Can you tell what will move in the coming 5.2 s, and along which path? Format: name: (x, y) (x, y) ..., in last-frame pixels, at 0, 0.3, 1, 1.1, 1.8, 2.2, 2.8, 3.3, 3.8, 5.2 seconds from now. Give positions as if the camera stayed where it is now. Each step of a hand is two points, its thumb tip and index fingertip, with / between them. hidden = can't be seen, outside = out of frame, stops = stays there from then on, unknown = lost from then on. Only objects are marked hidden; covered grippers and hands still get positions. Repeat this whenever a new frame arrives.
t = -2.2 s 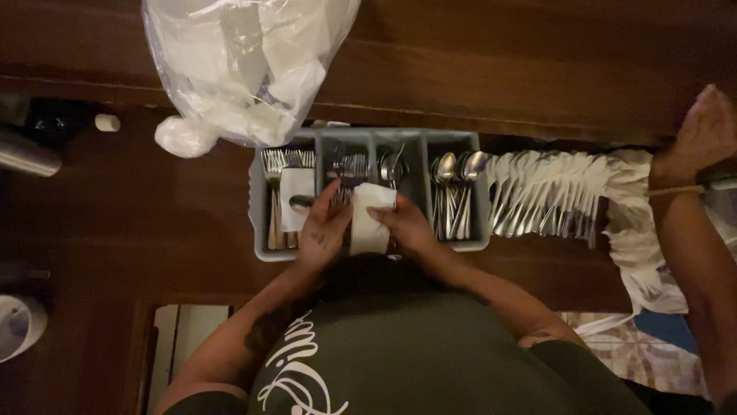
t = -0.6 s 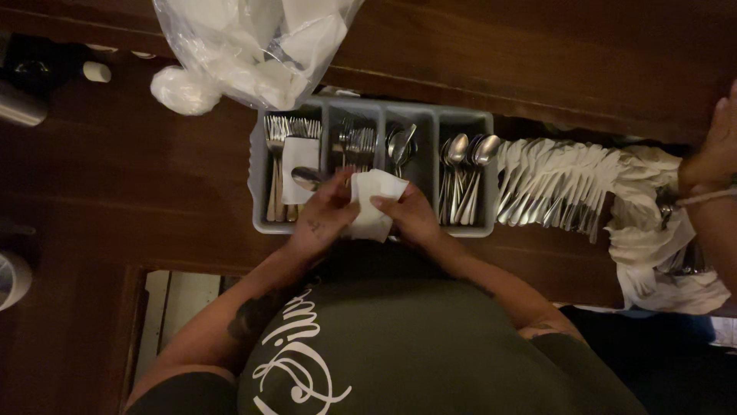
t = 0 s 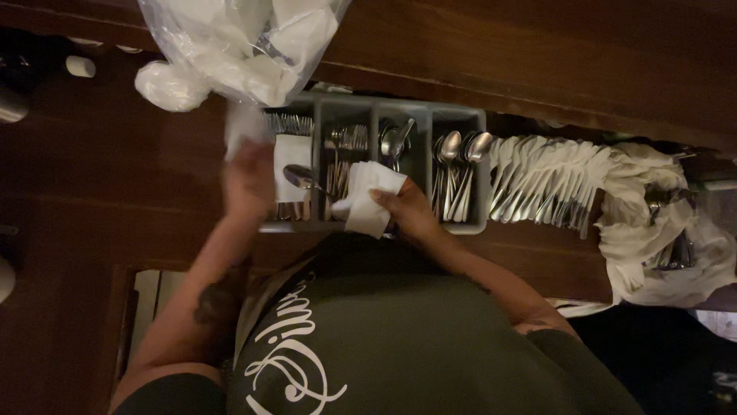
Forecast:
white paper napkin: (370, 198) (364, 202) (370, 200) (367, 199) (365, 196) (360, 191) (301, 161) (324, 177) (350, 176) (396, 205)
metal fork and spoon pair: (397, 151) (394, 154) (399, 160) (400, 159) (404, 164) (402, 166) (338, 193) (368, 202) (358, 212) (397, 221)
left hand: (261, 156)/(263, 151) (342, 190)/(354, 181) (357, 199)/(365, 175) (351, 198)/(361, 178) (357, 196)/(367, 172) (351, 192)/(351, 172) (302, 159)/(306, 142) (316, 163)/(338, 158) (353, 168)/(358, 156) (399, 193)/(403, 113)
right hand: (375, 193)/(369, 184) (375, 196)/(364, 186) (377, 195)/(369, 182) (377, 197)/(368, 182) (378, 199)/(377, 184) (377, 197)/(374, 185) (394, 215)/(374, 197) (387, 221)/(361, 209) (361, 237)/(357, 231) (423, 190)/(432, 165)

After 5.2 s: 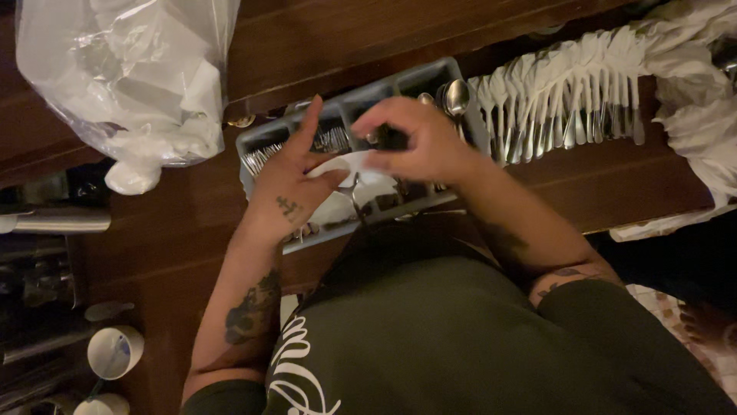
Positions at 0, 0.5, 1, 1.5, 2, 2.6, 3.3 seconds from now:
white paper napkin: (346, 188) (333, 184) (325, 194) (328, 195) (353, 187) (342, 189) (336, 199)
left hand: (343, 175)/(314, 98) (332, 170)/(303, 97) (330, 172)/(306, 96) (321, 166)/(325, 119) (342, 170)/(344, 173) (335, 199)/(333, 202) (323, 194)/(331, 172)
right hand: (367, 162)/(362, 134) (360, 201)/(353, 155) (365, 191)/(333, 166) (338, 163)/(344, 149) (343, 152)/(349, 144) (342, 177)/(343, 159) (350, 199)/(342, 179)

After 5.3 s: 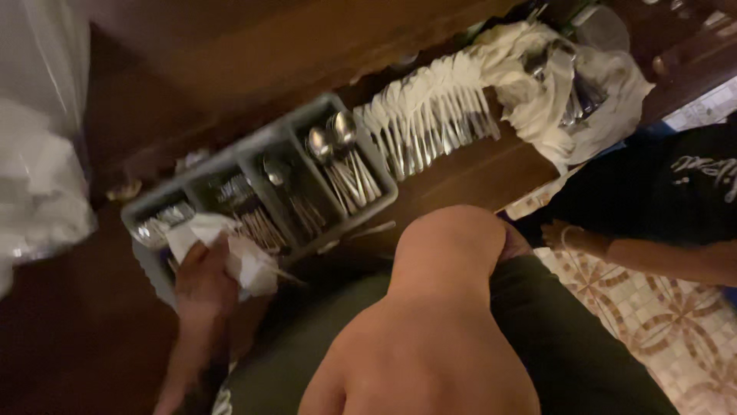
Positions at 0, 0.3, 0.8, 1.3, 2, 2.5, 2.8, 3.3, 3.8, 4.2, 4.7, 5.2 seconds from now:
white paper napkin: (234, 252) (231, 253) (227, 253) (221, 250) (209, 221) hidden hidden hidden hidden hidden hidden hidden
metal fork and spoon pair: (280, 272) (281, 273) (278, 270) (272, 265) (270, 227) (292, 199) (287, 201) (284, 204) (252, 221) (220, 225) (231, 208) (232, 204)
metal spoon: (192, 255) (192, 255) (192, 255) (192, 255) (192, 255) (192, 255) (192, 255) (192, 255) (192, 255) (192, 255) (172, 244) (170, 245)
left hand: (224, 262)/(226, 235) (227, 259)/(229, 235) (222, 239)/(232, 238) (213, 238)/(222, 237) (194, 215)/(198, 217) (188, 158)/(174, 144) (219, 154)/(209, 141) (156, 247)/(152, 239) (184, 261)/(175, 261) (190, 258)/(172, 254) (198, 257)/(191, 258) (179, 268)/(174, 263)

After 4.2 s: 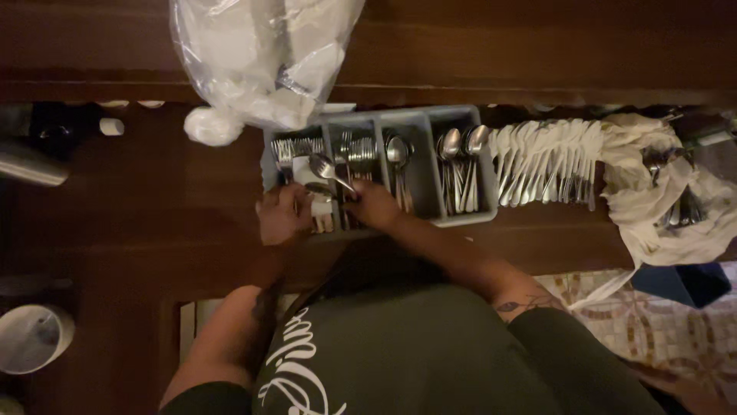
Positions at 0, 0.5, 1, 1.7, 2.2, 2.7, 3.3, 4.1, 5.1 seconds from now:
white paper napkin: (311, 181) (311, 181) (308, 185) (308, 184) (349, 191) (354, 207) (360, 212) (362, 213) (364, 218)
metal fork and spoon pair: (337, 180) (355, 169) (360, 167) (343, 173) (375, 170) (383, 160) (384, 162) stops
metal spoon: (326, 193) (332, 178) (332, 179) (318, 197) (289, 191) stops
left hand: (311, 197)/(299, 186) (315, 199)/(307, 197) (295, 201)/(292, 195) (294, 199)/(288, 194) (339, 217)/(335, 209) (331, 205)/(312, 176) (332, 209)/(320, 180) (332, 210)/(319, 183) (344, 220)/(350, 207)
right hand: (344, 206)/(354, 196) (352, 198)/(361, 194) (356, 201)/(366, 194) (351, 199)/(359, 197) (357, 193)/(355, 192) (361, 206)/(363, 194) (363, 207)/(362, 197) (361, 210)/(361, 201) (359, 214)/(358, 204)

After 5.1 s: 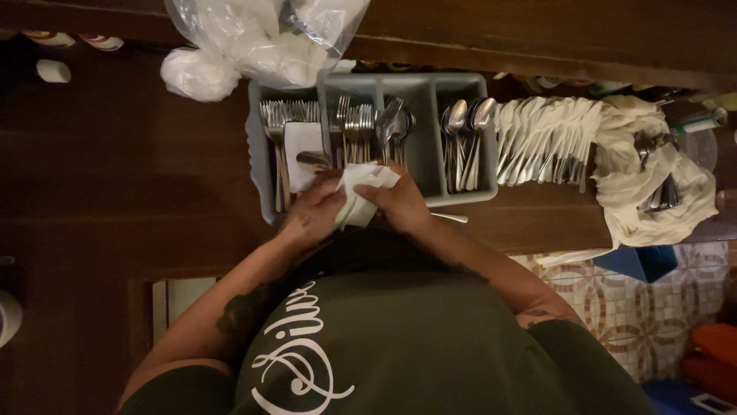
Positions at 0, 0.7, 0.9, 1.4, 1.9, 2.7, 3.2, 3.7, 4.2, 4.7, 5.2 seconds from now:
white paper napkin: (364, 193) (351, 189) (350, 188) (351, 186) (233, 122) (344, 180) (344, 180) (344, 178) (340, 160) (343, 167) (335, 170)
metal fork and spoon pair: (387, 136) (386, 140) (386, 140) (386, 139) (381, 141) (373, 146) (378, 145) (375, 150) (380, 136) (385, 135) (400, 134)
left hand: (341, 193)/(347, 179) (326, 184)/(331, 169) (330, 169)/(348, 167) (335, 182)/(347, 172) (235, 148)/(225, 124) (334, 172)/(349, 164) (334, 191)/(347, 167) (346, 187)/(349, 170) (339, 176)/(340, 160) (346, 185)/(352, 164) (313, 166)/(320, 154)
right hand: (361, 187)/(360, 177) (358, 186)/(356, 178) (358, 184)/(355, 175) (361, 183)/(357, 177) (373, 181)/(378, 160) (357, 197)/(359, 179) (359, 191)/(365, 177) (356, 192)/(356, 174) (355, 189)/(373, 175) (360, 185)/(375, 175) (400, 167)/(404, 153)

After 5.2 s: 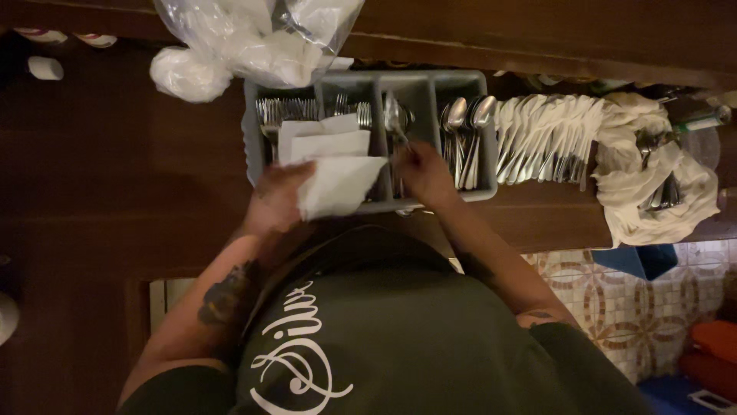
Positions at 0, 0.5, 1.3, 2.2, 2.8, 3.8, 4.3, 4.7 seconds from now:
white paper napkin: (334, 169) (321, 157) (300, 156) (326, 157) (382, 181) (379, 182) (390, 187) (388, 183)
metal fork and spoon pair: (401, 133) (351, 184) (361, 171) (352, 182) (388, 191) (389, 195) stops
left hand: (312, 166)/(319, 153) (295, 148)/(313, 138) (286, 153)/(287, 152) (302, 158)/(314, 145) (391, 166)/(394, 77) (394, 171)/(392, 70) (394, 169)/(392, 68) (394, 165)/(389, 64)
right hand: (401, 166)/(404, 152) (374, 202)/(357, 189) (378, 193)/(361, 177) (370, 199)/(352, 185) (406, 160)/(411, 133) (422, 169)/(425, 141) (432, 160)/(439, 138) (433, 150)/(440, 130)

